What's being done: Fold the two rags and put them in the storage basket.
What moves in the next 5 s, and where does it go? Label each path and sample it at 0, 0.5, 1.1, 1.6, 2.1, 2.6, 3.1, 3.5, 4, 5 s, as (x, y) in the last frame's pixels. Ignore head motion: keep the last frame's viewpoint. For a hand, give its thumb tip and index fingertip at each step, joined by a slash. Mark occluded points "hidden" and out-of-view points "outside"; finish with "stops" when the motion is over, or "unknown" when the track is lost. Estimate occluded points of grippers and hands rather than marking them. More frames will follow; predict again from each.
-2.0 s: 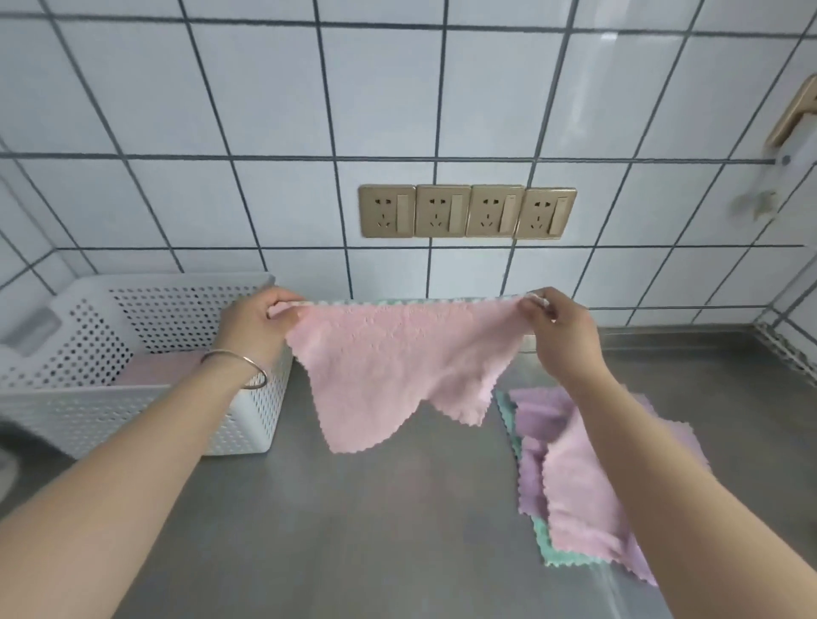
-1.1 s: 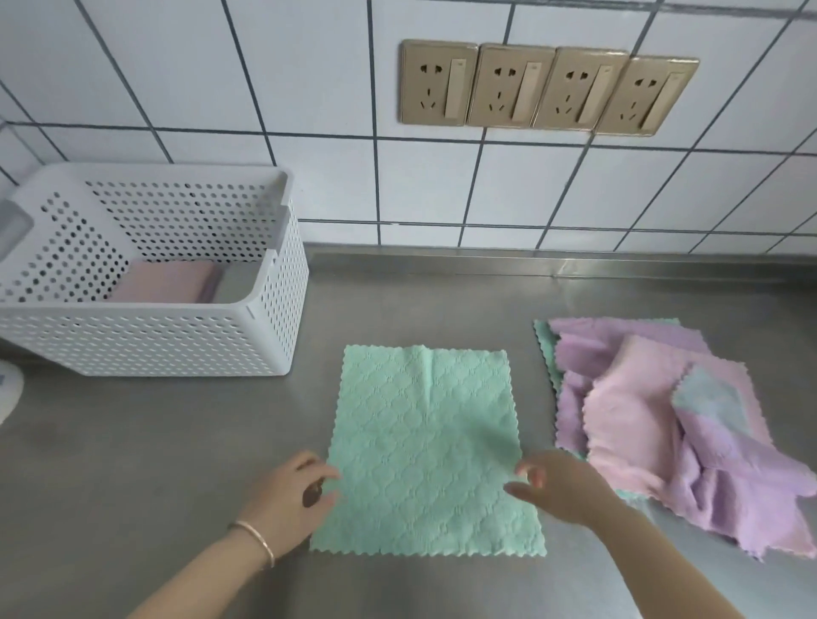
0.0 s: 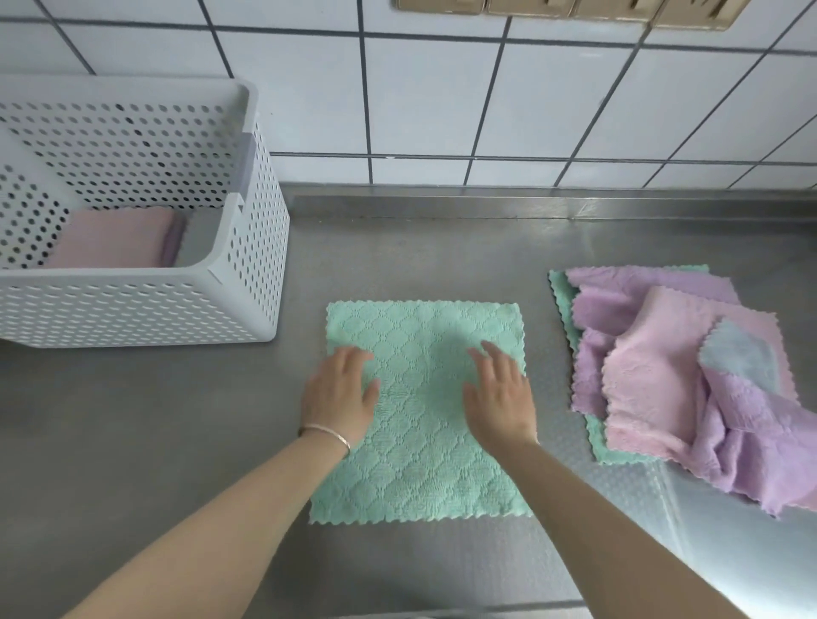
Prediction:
pink and green rag: (424, 408) (424, 408) (425, 401) (415, 477) (422, 435) (417, 431) (418, 425) (418, 429) (390, 428) (358, 434)
left hand: (377, 373)/(368, 348) (374, 482)/(353, 424) (300, 494)/(343, 467) (291, 515)/(281, 539) (305, 412)/(310, 409) (312, 406)/(301, 418) (420, 465)/(417, 421) (439, 473)/(441, 415) (403, 396)/(387, 434) (304, 423)/(296, 403)
right hand: (471, 376)/(475, 343) (478, 472)/(494, 438) (531, 489)/(505, 452) (536, 512)/(542, 548) (509, 411)/(513, 432) (511, 398)/(515, 403) (511, 445)/(536, 445) (512, 461)/(516, 465) (404, 487)/(400, 460) (395, 487)/(379, 426)

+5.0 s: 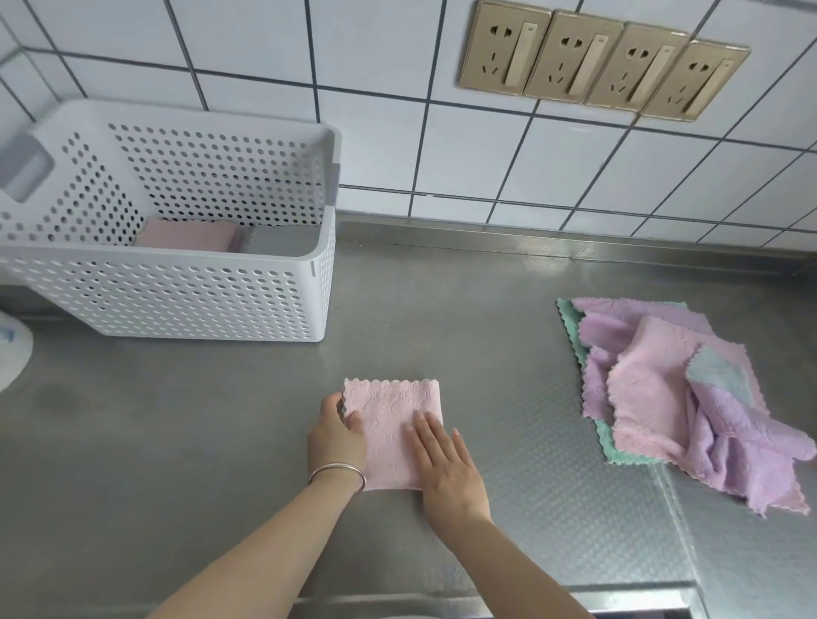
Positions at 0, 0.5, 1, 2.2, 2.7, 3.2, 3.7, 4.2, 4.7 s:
pink and green rag: (392, 431) (399, 434) (398, 434) (165, 158) (188, 243) (202, 258) (203, 268) (170, 242) (170, 242)
left hand: (351, 414)/(342, 396) (392, 447)/(381, 406) (387, 425)/(368, 391) (69, 146)/(51, 112) (134, 220)/(148, 218) (156, 214)/(154, 214) (161, 285)/(184, 225) (278, 147)/(290, 153) (592, 413)/(592, 410)
right hand: (435, 472)/(417, 419) (418, 428)/(426, 407) (418, 423)/(427, 384) (186, 128)/(193, 151) (217, 229)/(216, 235) (219, 231)/(228, 230) (205, 276)/(219, 223) (276, 129)/(278, 120) (595, 407)/(593, 398)

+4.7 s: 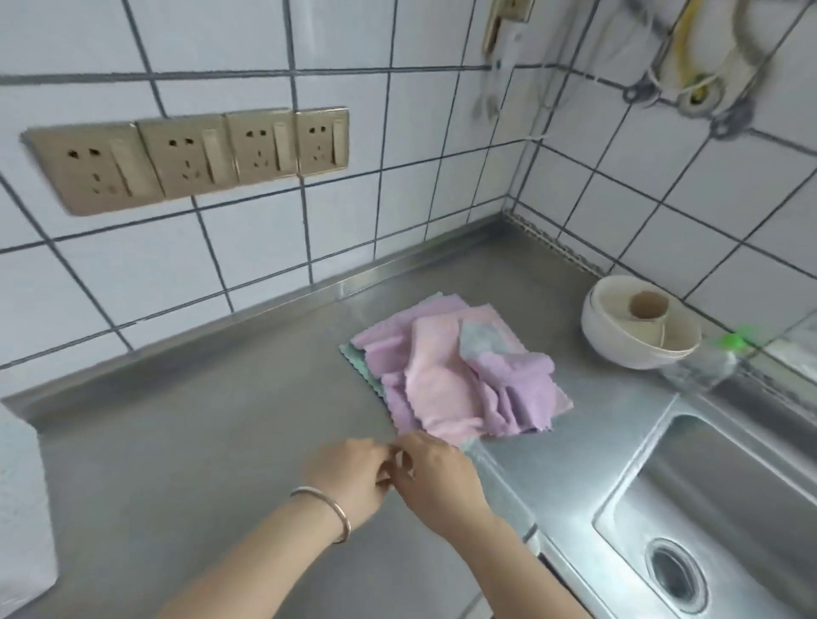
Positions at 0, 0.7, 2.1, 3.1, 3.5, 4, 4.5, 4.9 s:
purple and grey rag: (511, 379) (504, 397) (130, 424) (282, 544) (284, 543) (275, 539) stops
left hand: (391, 463)/(395, 454) (480, 371)/(479, 357) outside (115, 555)/(131, 557) (112, 547)/(131, 551) (218, 568)/(212, 553) outside/(179, 616) outside
right hand: (390, 456)/(389, 444) (483, 359)/(480, 355) (292, 320)/(289, 323) (336, 428)/(334, 421) (337, 422)/(337, 436) (331, 502)/(315, 490) (360, 559)/(355, 502) (408, 588)/(367, 567)

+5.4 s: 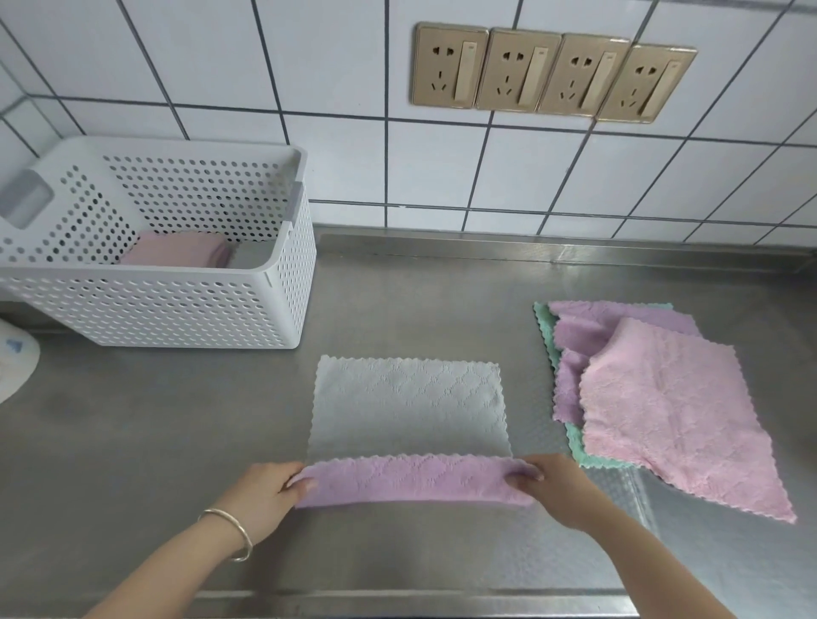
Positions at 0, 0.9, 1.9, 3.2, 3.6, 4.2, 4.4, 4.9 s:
purple and grey rag: (411, 440) (410, 429) (414, 428) (362, 423) (359, 425) (367, 426) (366, 427) (368, 440)
left hand: (309, 478)/(292, 495) (324, 388)/(318, 395) (441, 466)/(433, 427) (326, 399)/(323, 404) (326, 404)/(308, 394) (366, 443)/(359, 399) (367, 440)/(363, 393) (329, 435)/(318, 441)
right hand: (510, 477)/(533, 491) (493, 397)/(494, 409) (485, 446)/(520, 450) (385, 507)/(378, 425) (373, 501)/(371, 433) (381, 433)/(398, 396) (378, 436)/(393, 401) (405, 440)/(415, 451)

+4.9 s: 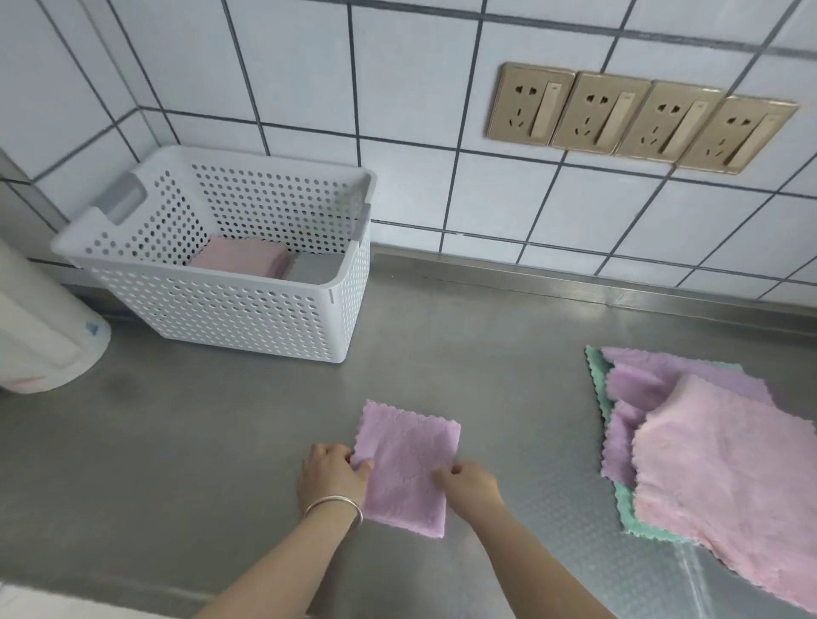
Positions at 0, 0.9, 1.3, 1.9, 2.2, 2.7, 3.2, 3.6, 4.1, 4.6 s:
purple and grey rag: (405, 467) (247, 163) (303, 247) (317, 278) (314, 279) (303, 266) stops
pink and green rag: (734, 482) (734, 482) (734, 482) (734, 482) (734, 482) (734, 482) (734, 482) (734, 482) (743, 470) (758, 428)
left hand: (365, 455)/(353, 459) (208, 165)/(220, 168) (271, 249)/(287, 254) (291, 277)/(300, 261) (296, 300)/(318, 257) (303, 238)/(307, 244) (499, 317)/(485, 323) (636, 486)/(641, 487) (644, 519)/(651, 507) (746, 385)/(721, 385)
right hand: (442, 472)/(454, 486) (316, 169)/(322, 161) (345, 245)/(348, 245) (351, 271)/(357, 271) (335, 272)/(352, 247) (308, 234)/(314, 235) (494, 332)/(494, 343) (661, 550)/(665, 531) (715, 539)/(714, 536) outside

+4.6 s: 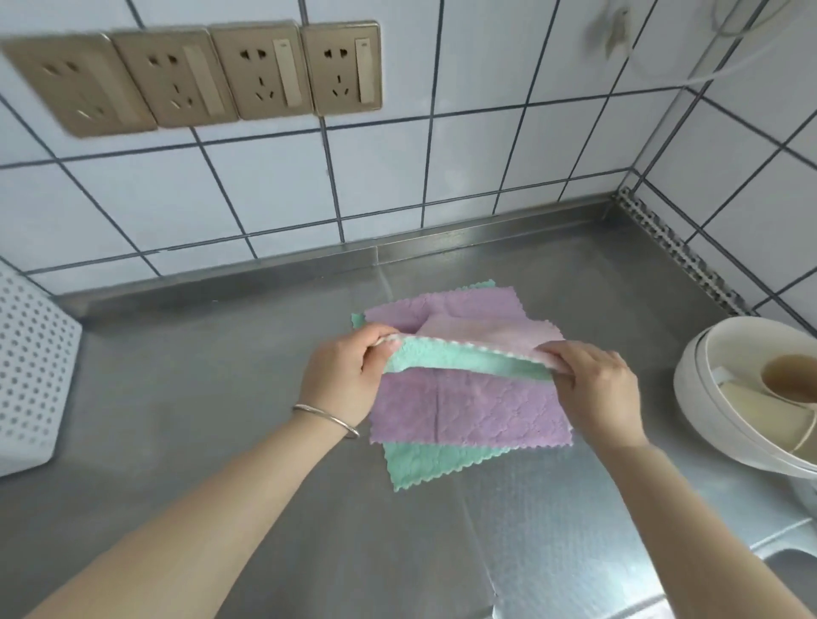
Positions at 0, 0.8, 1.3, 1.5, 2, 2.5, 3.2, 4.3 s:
pink and green rag: (472, 350) (124, 308) (218, 485) (227, 500) (253, 492) (247, 493) (230, 488) (246, 500)
left hand: (394, 335)/(398, 335) outside outside outside (117, 437)/(116, 457) (110, 432)/(99, 433) outside/(173, 581) (108, 516)/(104, 536)
right hand: (559, 353)/(543, 355) (229, 265)/(230, 262) (319, 528)/(310, 529) (304, 581)/(324, 554) (325, 401)/(326, 409) (322, 399)/(327, 387) (302, 576)/(276, 557) (310, 434)/(319, 431)

